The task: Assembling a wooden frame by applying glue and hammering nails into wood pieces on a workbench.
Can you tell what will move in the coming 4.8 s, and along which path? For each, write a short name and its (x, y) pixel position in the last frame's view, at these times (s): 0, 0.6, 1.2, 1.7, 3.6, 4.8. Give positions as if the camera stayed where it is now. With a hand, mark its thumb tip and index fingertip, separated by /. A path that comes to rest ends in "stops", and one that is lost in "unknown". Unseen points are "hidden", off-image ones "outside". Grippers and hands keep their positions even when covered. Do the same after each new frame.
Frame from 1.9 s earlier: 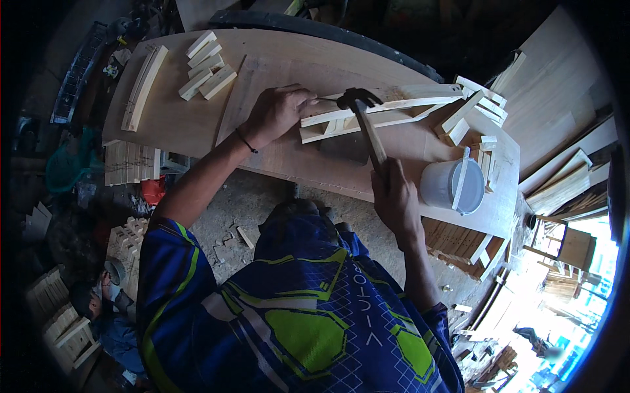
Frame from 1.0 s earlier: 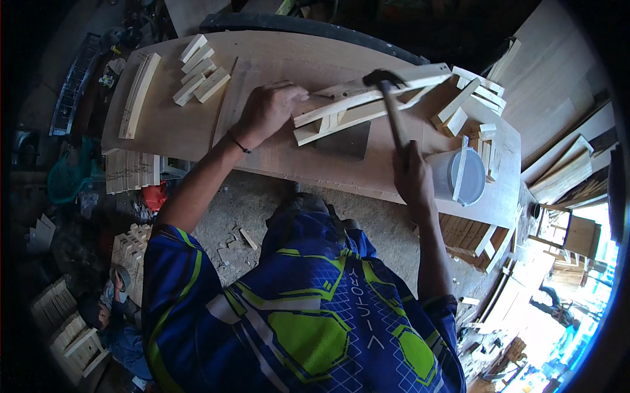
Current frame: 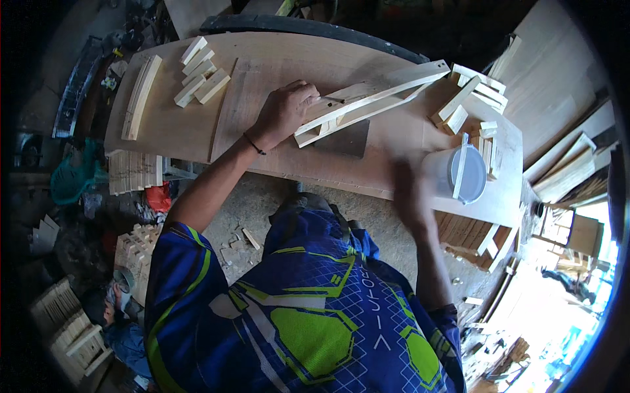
claw hammer with wooden handle: (396, 142) (404, 199) (401, 135) (398, 142) (557, 212) (414, 128)
assembled wooden frame: (369, 102) (350, 101) (289, 126) (300, 118) (293, 115) (292, 110)
thin metal nail punch: (332, 98) hidden hidden (342, 84) (364, 93) (367, 112)
left hand: (311, 98)/(308, 99) (280, 101)/(277, 103) (209, 107)/(207, 111) (335, 88)/(335, 84) (354, 91)/(352, 87) (352, 94)/(357, 92)
right hand: (429, 191)/(432, 189) (393, 226)/(398, 233) (404, 172)/(413, 175) (392, 178)/(402, 184) (529, 209)/(529, 192) (423, 183)/(424, 181)

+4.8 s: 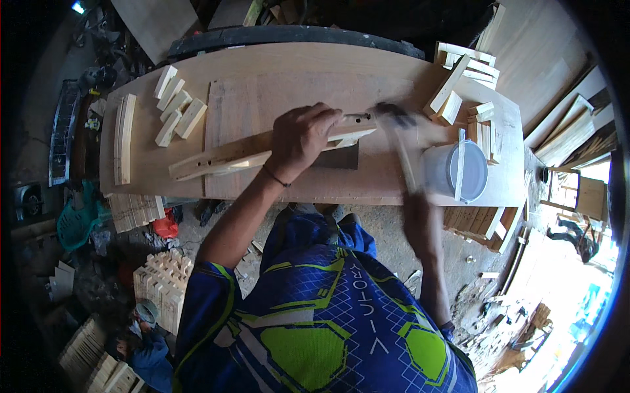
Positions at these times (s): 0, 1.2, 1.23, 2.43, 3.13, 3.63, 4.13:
claw hammer with wooden handle: (405, 155) (370, 122) (369, 122) (375, 151) (375, 151) (375, 151) (369, 118)
assembled wooden frame: (271, 149) (240, 95) (234, 100) (242, 202) (205, 305) (248, 139) (285, 130)
thin metal nail punch: (354, 116) (431, 134) stops
left hand: (332, 119)/(338, 116) (192, 116)/(189, 91) (189, 128)/(182, 105) (213, 222)/(204, 202) (174, 308)/(166, 281) (176, 166)/(178, 121) (196, 153)/(189, 121)
right hand: (420, 201)/(420, 197) (382, 152)/(386, 148) (382, 156)/(385, 152) (321, 260)/(325, 255) (305, 285)/(310, 280) (361, 241)/(362, 236) (380, 146)/(383, 136)

